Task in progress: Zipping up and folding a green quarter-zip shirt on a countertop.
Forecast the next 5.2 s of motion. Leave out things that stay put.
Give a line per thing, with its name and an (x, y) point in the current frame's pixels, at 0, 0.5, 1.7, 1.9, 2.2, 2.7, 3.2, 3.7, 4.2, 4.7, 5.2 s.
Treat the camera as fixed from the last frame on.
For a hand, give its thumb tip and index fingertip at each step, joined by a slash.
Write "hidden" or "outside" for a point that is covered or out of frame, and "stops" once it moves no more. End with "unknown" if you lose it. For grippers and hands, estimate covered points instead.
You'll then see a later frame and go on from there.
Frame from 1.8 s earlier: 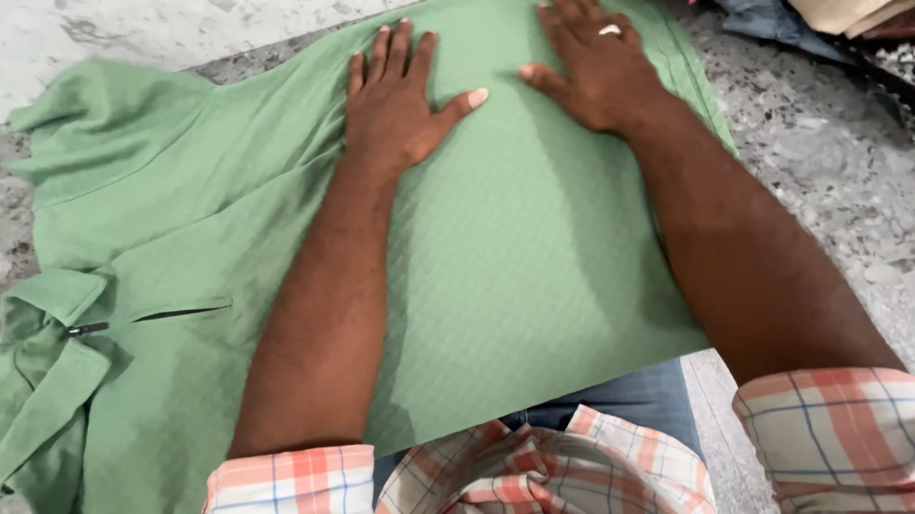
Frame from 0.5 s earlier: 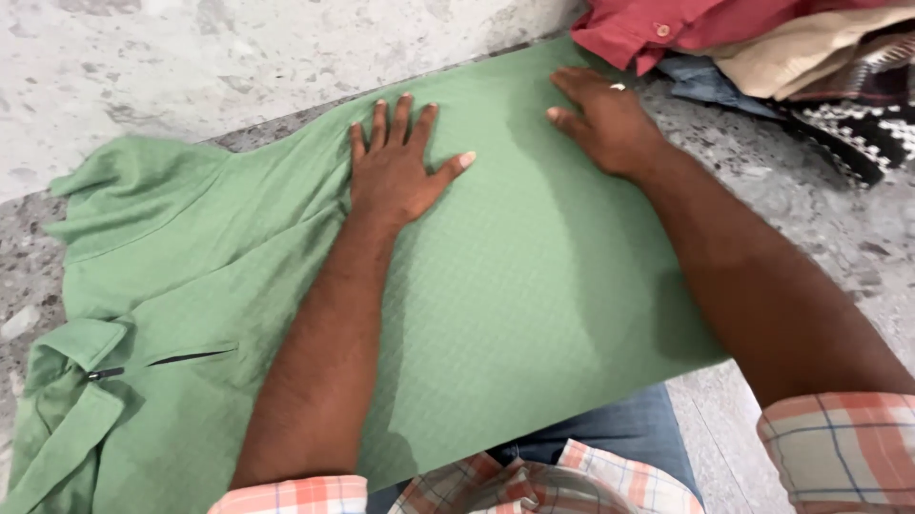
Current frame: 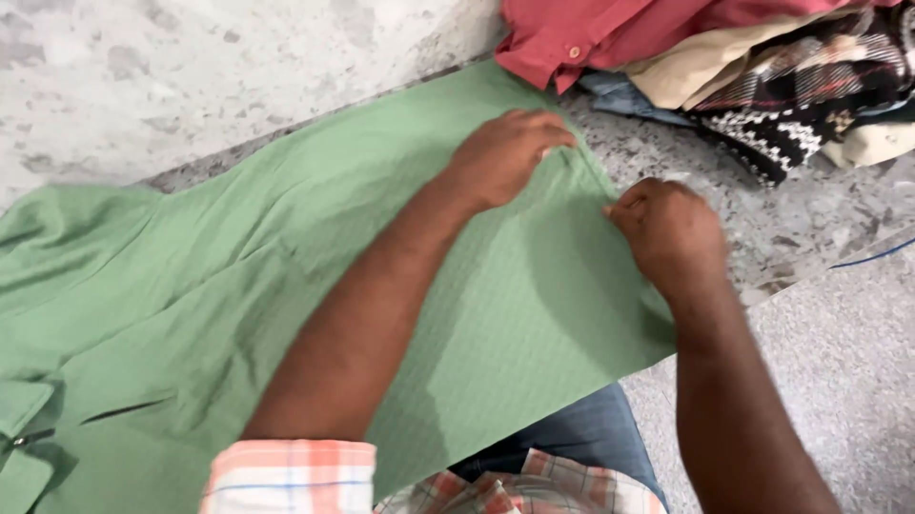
green quarter-zip shirt: (286, 314) (298, 297) (304, 292) (303, 291) (300, 289) (307, 279) (316, 285) (350, 308) (344, 329) (342, 325) (335, 335)
left hand: (545, 153)/(571, 139) (572, 166)/(577, 158) (589, 160)/(594, 149) (587, 165)/(591, 153) (585, 161)/(586, 145) (594, 152)/(567, 120) (584, 164)/(569, 114) (400, 230)/(361, 178) (203, 256)/(177, 235) (126, 298)/(104, 257) (97, 301)/(62, 264)
right hand: (609, 215)/(626, 211) (605, 222)/(627, 213) (622, 212)/(642, 210) (626, 216)/(642, 218) (633, 224)/(656, 234) (625, 229)/(658, 209) (638, 239)/(644, 211) (442, 251)/(428, 200) (345, 240)/(341, 185) (208, 503)/(111, 445) outside/(112, 477)

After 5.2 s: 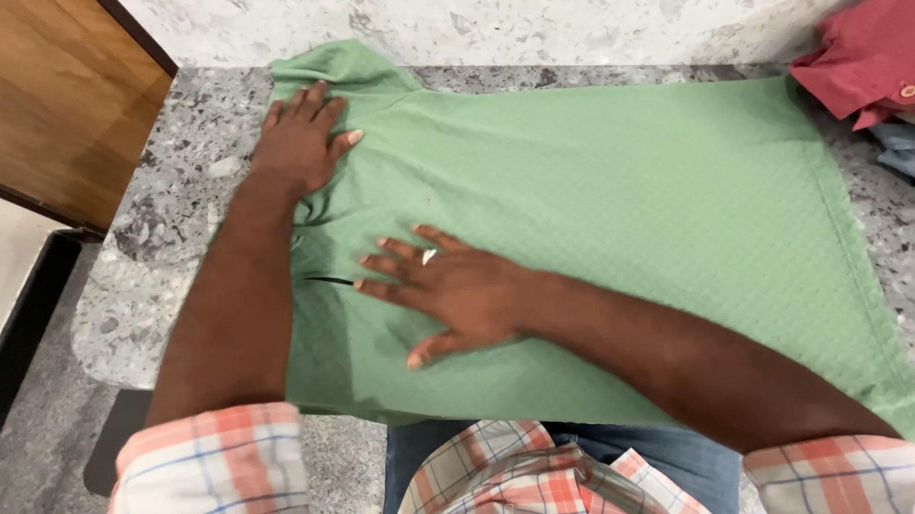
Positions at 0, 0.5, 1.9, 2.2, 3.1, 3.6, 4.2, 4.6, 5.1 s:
green quarter-zip shirt: (543, 257) (517, 270) (494, 254) (505, 260) (518, 263) (515, 260) (507, 250) (520, 249) (531, 277)
left hand: (358, 139)/(345, 97) (253, 249)/(194, 208) (428, 165)/(408, 115) (452, 177)/(431, 113) (474, 168)/(439, 105) (443, 147)/(394, 94) (384, 130)/(356, 85) (312, 138)/(322, 125) (315, 188)/(311, 127)
right hand: (416, 376)/(360, 282) (425, 194)/(409, 137) (501, 137)/(496, 97) (522, 138)/(534, 80) (737, 139)/(781, 88) (563, 170)/(585, 106) (663, 148)/(686, 91) (539, 183)/(549, 123) (446, 275)/(414, 200)

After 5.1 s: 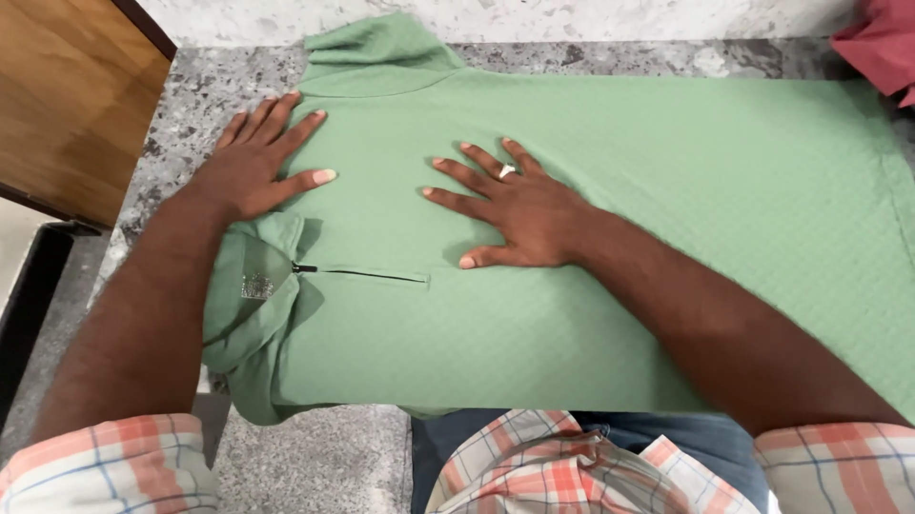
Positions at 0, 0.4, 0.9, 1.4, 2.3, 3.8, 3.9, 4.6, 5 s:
green quarter-zip shirt: (550, 271) (557, 256) (557, 240) (552, 234) (565, 236) outside outside (520, 174) (523, 163)
left hand: (324, 178)/(318, 113) (419, 208)/(406, 126) (403, 195)/(396, 114) (286, 143)/(235, 104) (277, 140)/(281, 102) outside unknown
right hand: (463, 269)/(428, 191) (501, 205)/(501, 127) (817, 166)/(863, 109) (874, 171)/(907, 168) outside outside outside (884, 231)/outside (804, 192)/(799, 160)

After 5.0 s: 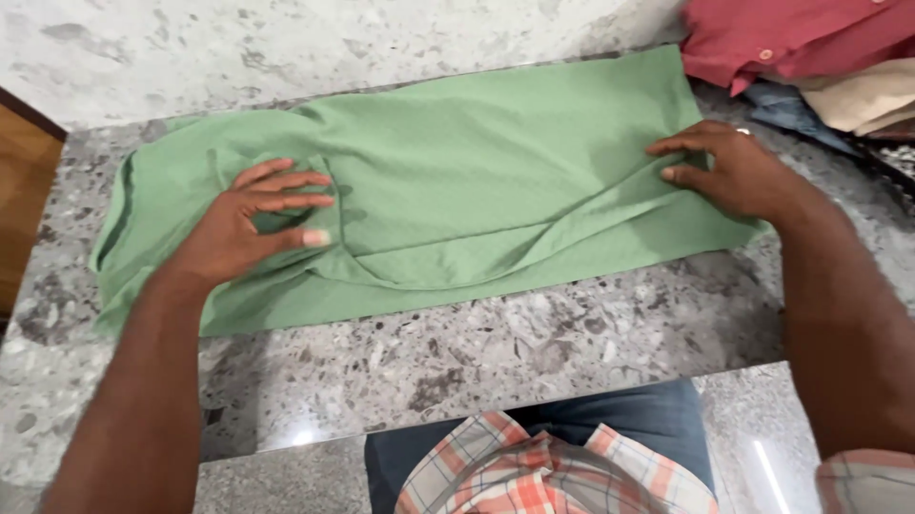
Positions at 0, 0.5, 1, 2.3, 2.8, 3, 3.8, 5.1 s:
green quarter-zip shirt: (429, 193) (428, 195) (440, 186) (466, 189) (466, 189) (466, 189) (466, 189) (448, 225)
left hand: (315, 239)/(327, 203) (355, 286)/(362, 264) (366, 212)/(356, 204) (505, 270)/(513, 204) (530, 300)/(524, 216) (546, 297)/(541, 214) (482, 314)/(472, 231) (263, 233)/(240, 236)
right hand: (664, 183)/(655, 157) (719, 137)/(726, 132) (727, 140)/(750, 132) (530, 256)/(521, 185) (601, 241)/(612, 165) (648, 215)/(679, 151) (583, 240)/(570, 166) (348, 203)/(358, 177)

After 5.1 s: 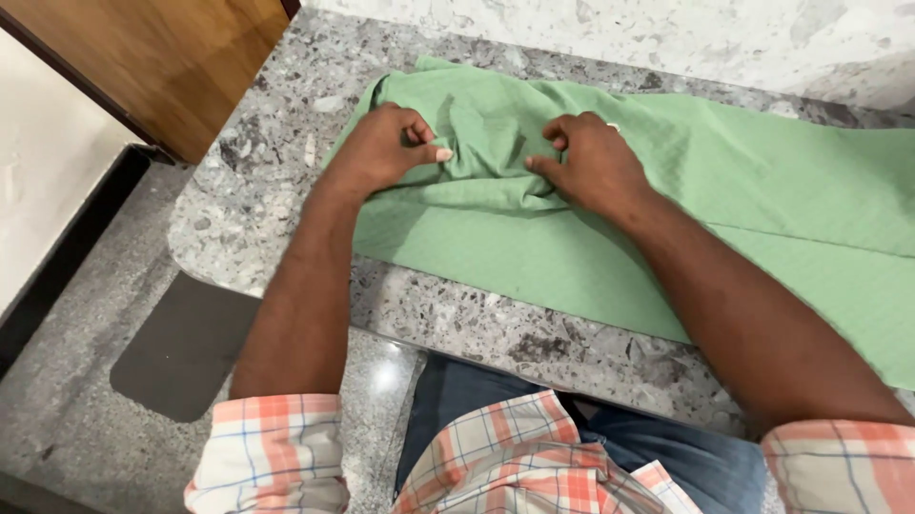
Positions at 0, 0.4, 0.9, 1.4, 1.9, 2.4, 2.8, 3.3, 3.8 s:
green quarter-zip shirt: (650, 214) (651, 210) (656, 209) (648, 210) (641, 220) (640, 218) (639, 221) (628, 225) (650, 227)
left hand: (444, 156)/(422, 151) (402, 134)/(383, 129) (443, 113)/(433, 83) (388, 146)/(361, 143) (363, 132)/(349, 142) (365, 175)/(344, 174) (360, 185)/(342, 182) (421, 219)/(432, 175) (436, 235)/(399, 150)
right hand: (535, 156)/(551, 135) (542, 108)/(561, 98) (533, 118)/(533, 70) (516, 214)/(480, 188) (504, 207)/(490, 189) (483, 246)/(488, 236) (477, 266)/(482, 242) (463, 277)/(444, 225) (490, 279)/(502, 193)

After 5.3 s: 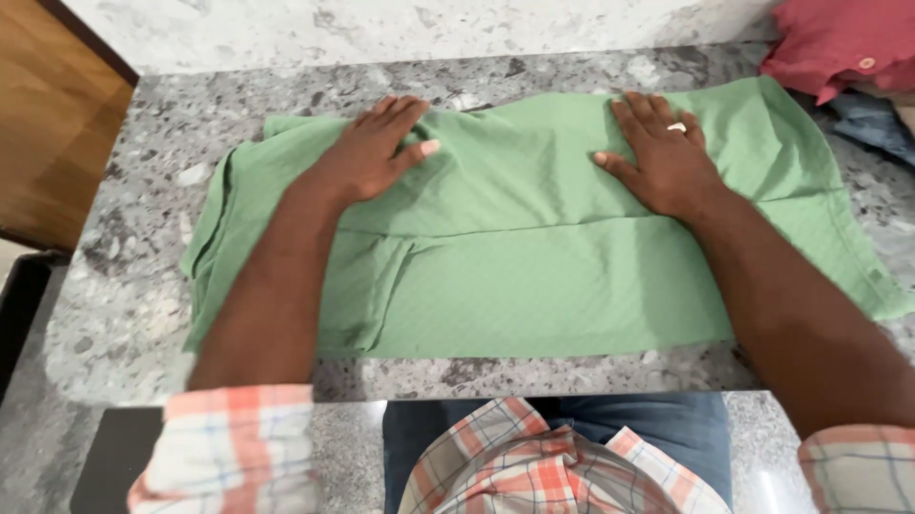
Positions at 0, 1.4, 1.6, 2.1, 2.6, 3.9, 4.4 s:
green quarter-zip shirt: (536, 228) (525, 196) (530, 208) (529, 213) (530, 207) (520, 203) (515, 211)
left hand: (426, 154)/(418, 109) (294, 54)/(304, 43) (321, 94)/(326, 93) (369, 131)/(372, 113) (362, 64)/(350, 58) (361, 68)/(341, 42) (424, 160)/(408, 103)
right hand: (598, 162)/(615, 105) (616, 77)/(616, 58) (609, 106)/(601, 88) (599, 128)/(615, 108) (603, 127)/(619, 111) (586, 81)/(588, 56) (524, 182)/(525, 135)

